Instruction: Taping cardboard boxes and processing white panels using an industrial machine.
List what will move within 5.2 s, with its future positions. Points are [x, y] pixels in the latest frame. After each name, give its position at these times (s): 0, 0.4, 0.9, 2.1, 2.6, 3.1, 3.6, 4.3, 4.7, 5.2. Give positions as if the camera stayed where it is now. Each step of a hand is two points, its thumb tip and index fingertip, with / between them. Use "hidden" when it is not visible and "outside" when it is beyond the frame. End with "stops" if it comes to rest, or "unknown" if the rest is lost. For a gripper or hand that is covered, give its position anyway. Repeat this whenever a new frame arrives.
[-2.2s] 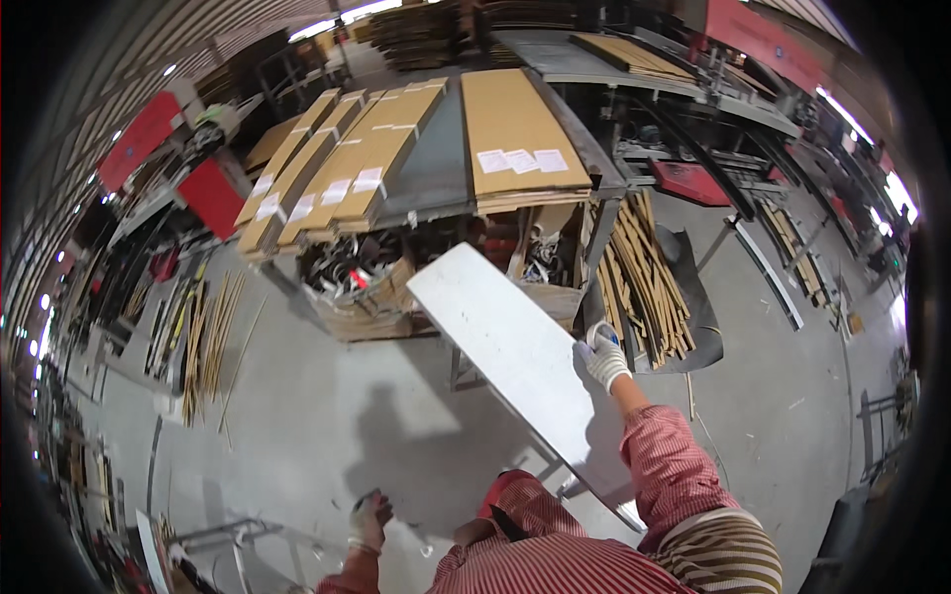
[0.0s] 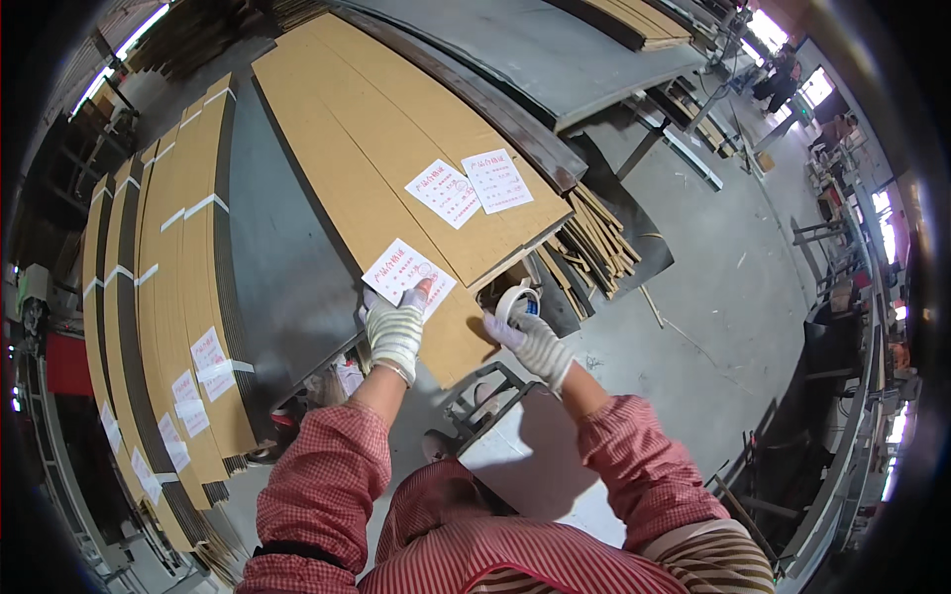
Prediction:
white tape roll: [516, 307] [523, 381] [512, 331] [507, 301] [510, 355] [492, 335] [480, 322] [495, 316] [496, 306] [497, 294]
labelled bundle of cardboard strips: [345, 200] [370, 254] [370, 254] [377, 268] [446, 340] [446, 340] [441, 340] [446, 346] [533, 440] [528, 435]
left hand: [430, 285]/[395, 276] [466, 378]/[422, 337] [430, 379]/[432, 371] [463, 345]/[418, 310] [410, 392]/[400, 387] [423, 375]/[439, 372] [481, 337]/[475, 327] [458, 369]/[403, 336] [451, 364]/[427, 345] [408, 360]/[408, 364]
right hand: [486, 324]/[486, 330] [525, 436]/[533, 412] [494, 336]/[490, 341] [494, 330]/[502, 321] [493, 415]/[436, 358] [484, 346]/[482, 323] [467, 381]/[486, 301] [486, 347]/[495, 332] [474, 357]/[491, 319] [490, 309]/[485, 303]

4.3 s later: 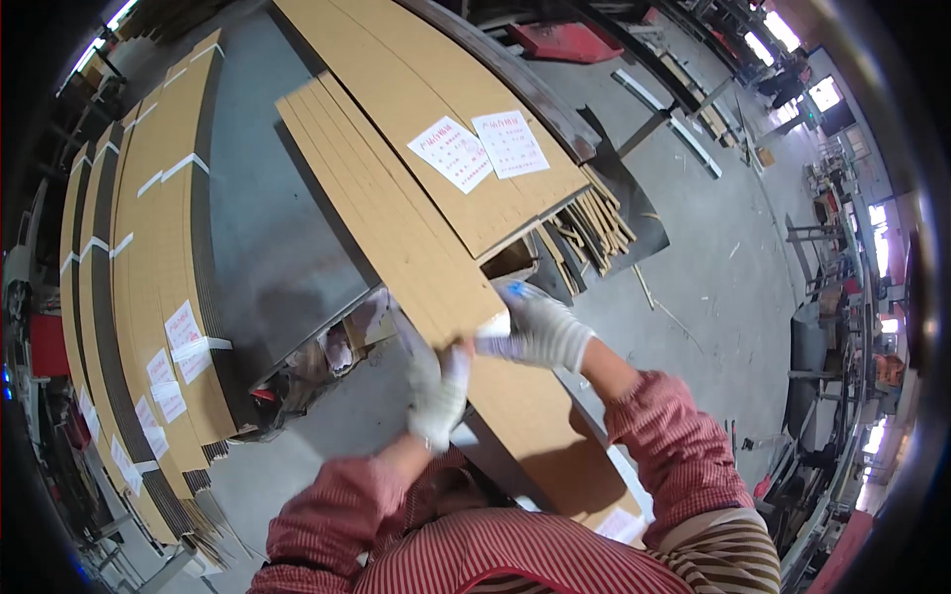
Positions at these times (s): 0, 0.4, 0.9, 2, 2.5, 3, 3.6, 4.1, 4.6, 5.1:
white tape roll: [513, 294] [514, 283] [516, 270] hidden [567, 332] [605, 309] [505, 278] [591, 304] [583, 247] [517, 267]
labelled bundle of cardboard strips: [458, 324] [545, 430] [540, 426] [542, 425] [389, 275] [223, 158] stops
labelled bundle of cardboard strips: [398, 107] [398, 107] [398, 107] [398, 107] [398, 107] [398, 107] [409, 92] [425, 158] [432, 154] [428, 120]
left hand: [473, 352]/[412, 311] [463, 345]/[435, 320] [415, 337]/[414, 341] [484, 322]/[455, 266] [271, 149]/[279, 143] [426, 191]/[367, 172] [451, 179]/[417, 168] [499, 285]/[449, 263] [455, 322]/[453, 329] [435, 317]/[451, 309]
right hand: [502, 328]/[509, 310] [490, 339]/[507, 297] [509, 287]/[501, 278] [516, 304]/[517, 294] [557, 329]/[554, 311] [597, 305]/[591, 316] [529, 220]/[498, 236] [564, 343]/[568, 311] [566, 271]/[553, 265] [502, 333]/[532, 248]

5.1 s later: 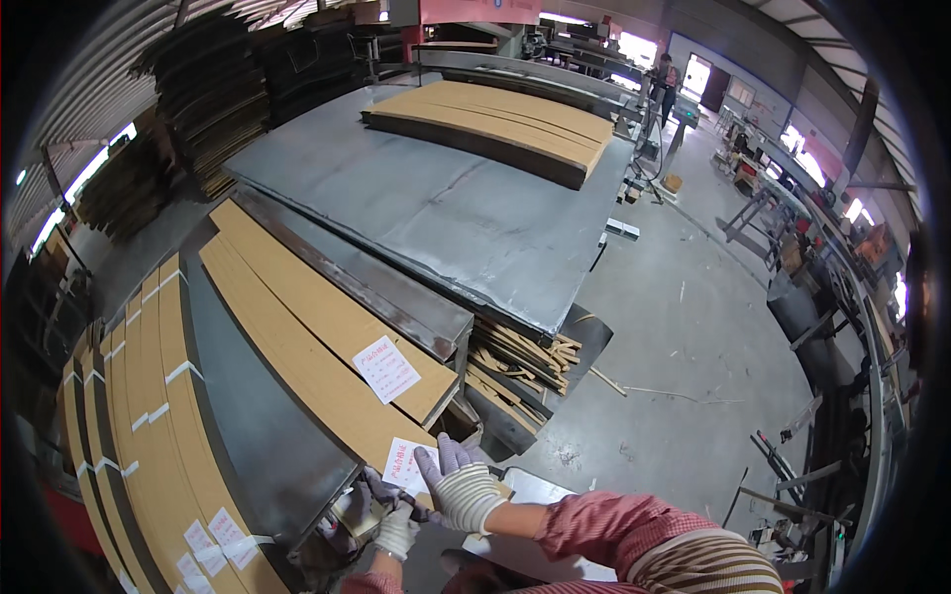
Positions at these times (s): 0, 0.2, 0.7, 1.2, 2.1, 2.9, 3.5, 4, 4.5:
white tape roll: [426, 459] [409, 470] hidden hidden hidden hidden hidden [464, 415] hidden
labelled bundle of cardboard strips: [316, 379] [328, 371] [329, 370] [379, 441] [390, 449] [419, 444] [521, 526] [511, 516] [496, 525]
left hand: [393, 504]/[406, 495] [400, 472]/[403, 466] [458, 474]/[421, 441] [460, 535]/[440, 516] [412, 484]/[415, 484] [418, 454]/[393, 439] [483, 505]/[455, 495] [398, 492]/[399, 499] [410, 487]/[415, 486]
right hand: [435, 508]/[432, 442] [442, 501]/[443, 438] [487, 448]/[487, 444] [478, 500]/[464, 470] [463, 504]/[445, 439] [474, 425]/[475, 418] [492, 493]/[488, 454] [464, 427]/[456, 418] [445, 505]/[430, 441]

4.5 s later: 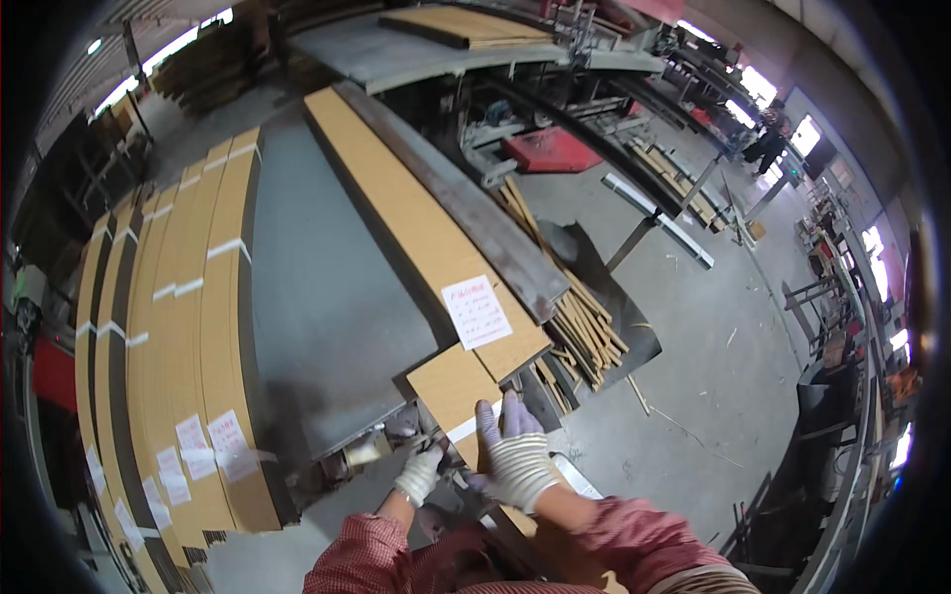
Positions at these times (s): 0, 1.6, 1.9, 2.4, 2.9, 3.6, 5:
labelled bundle of cardboard strips: [528, 512] [597, 590] outside outside [456, 588] outside [270, 313]
left hand: [437, 440]/[440, 440] outside outside/[523, 572] outside/[443, 543] [450, 580]/[441, 534] outside/[587, 580] [465, 313]/[442, 306]
right hand: [476, 474]/[489, 403] outside outside/[783, 581] outside outside/[434, 575] unknown

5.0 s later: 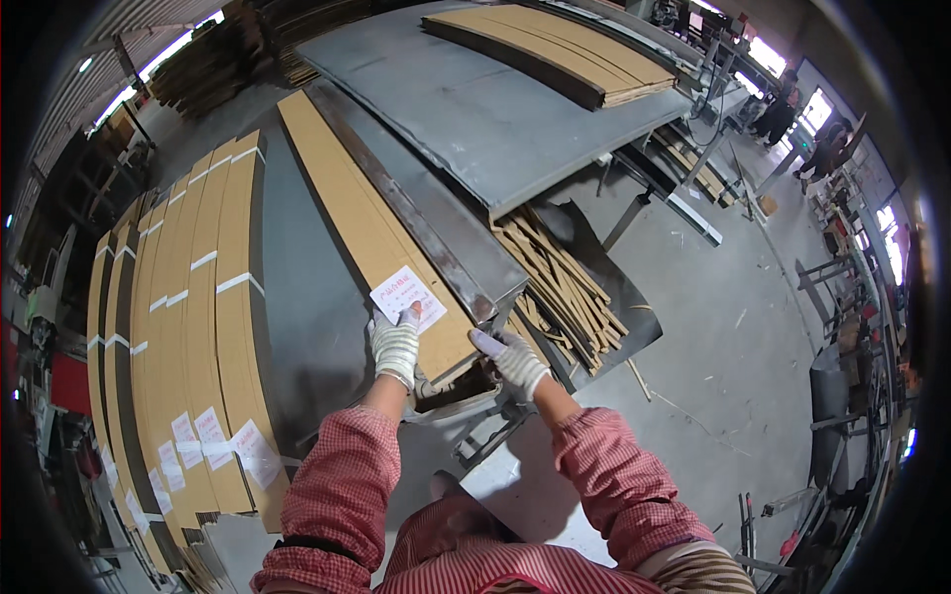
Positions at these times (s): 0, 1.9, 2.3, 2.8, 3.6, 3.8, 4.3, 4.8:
white tape roll: [487, 339] [538, 379] [534, 361] [528, 337] [473, 359] [470, 380] [504, 361] [530, 345]
labelled bundle of cardboard strips: [364, 223] [382, 261] [405, 288] [457, 372] [455, 361] [459, 372] [463, 379] [541, 468]
left hand: [414, 310]/[395, 302] [501, 397]/[480, 352] [496, 443]/[459, 413] [415, 419]/[409, 421] [471, 379]/[466, 367] [479, 387]/[462, 355] [472, 406]/[424, 377] [440, 386]/[424, 372]
right hand: [476, 338]/[478, 351] [530, 386]/[523, 371] [519, 416]/[516, 404] [518, 371]/[500, 357] [473, 396]/[505, 324] [475, 384]/[465, 323] [499, 375]/[499, 374] [491, 366]/[496, 337]

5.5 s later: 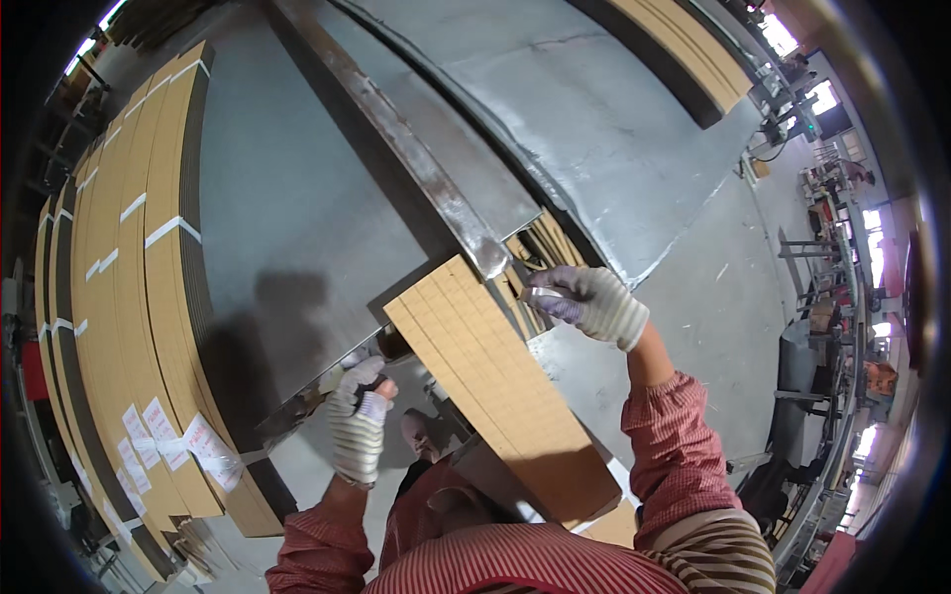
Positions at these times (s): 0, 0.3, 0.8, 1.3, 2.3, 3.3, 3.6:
white tape roll: [547, 297] [595, 332] [566, 313] hidden hidden hidden hidden
labelled bundle of cardboard strips: [542, 443] [542, 443] [542, 443] [550, 447] [558, 469] [580, 484] [600, 491]
left hand: [390, 386]/[384, 370] [491, 376]/[488, 340] [422, 380]/[418, 388] [424, 355]/[442, 346] [481, 378]/[460, 324] [524, 572]/[549, 545] [608, 550]/[661, 530]
right hand: [538, 308]/[533, 288] [618, 340]/[590, 306] [551, 337]/[532, 309] [497, 316]/[488, 297] [520, 329]/[522, 321] [493, 586]/[494, 564] [636, 581]/[623, 575]

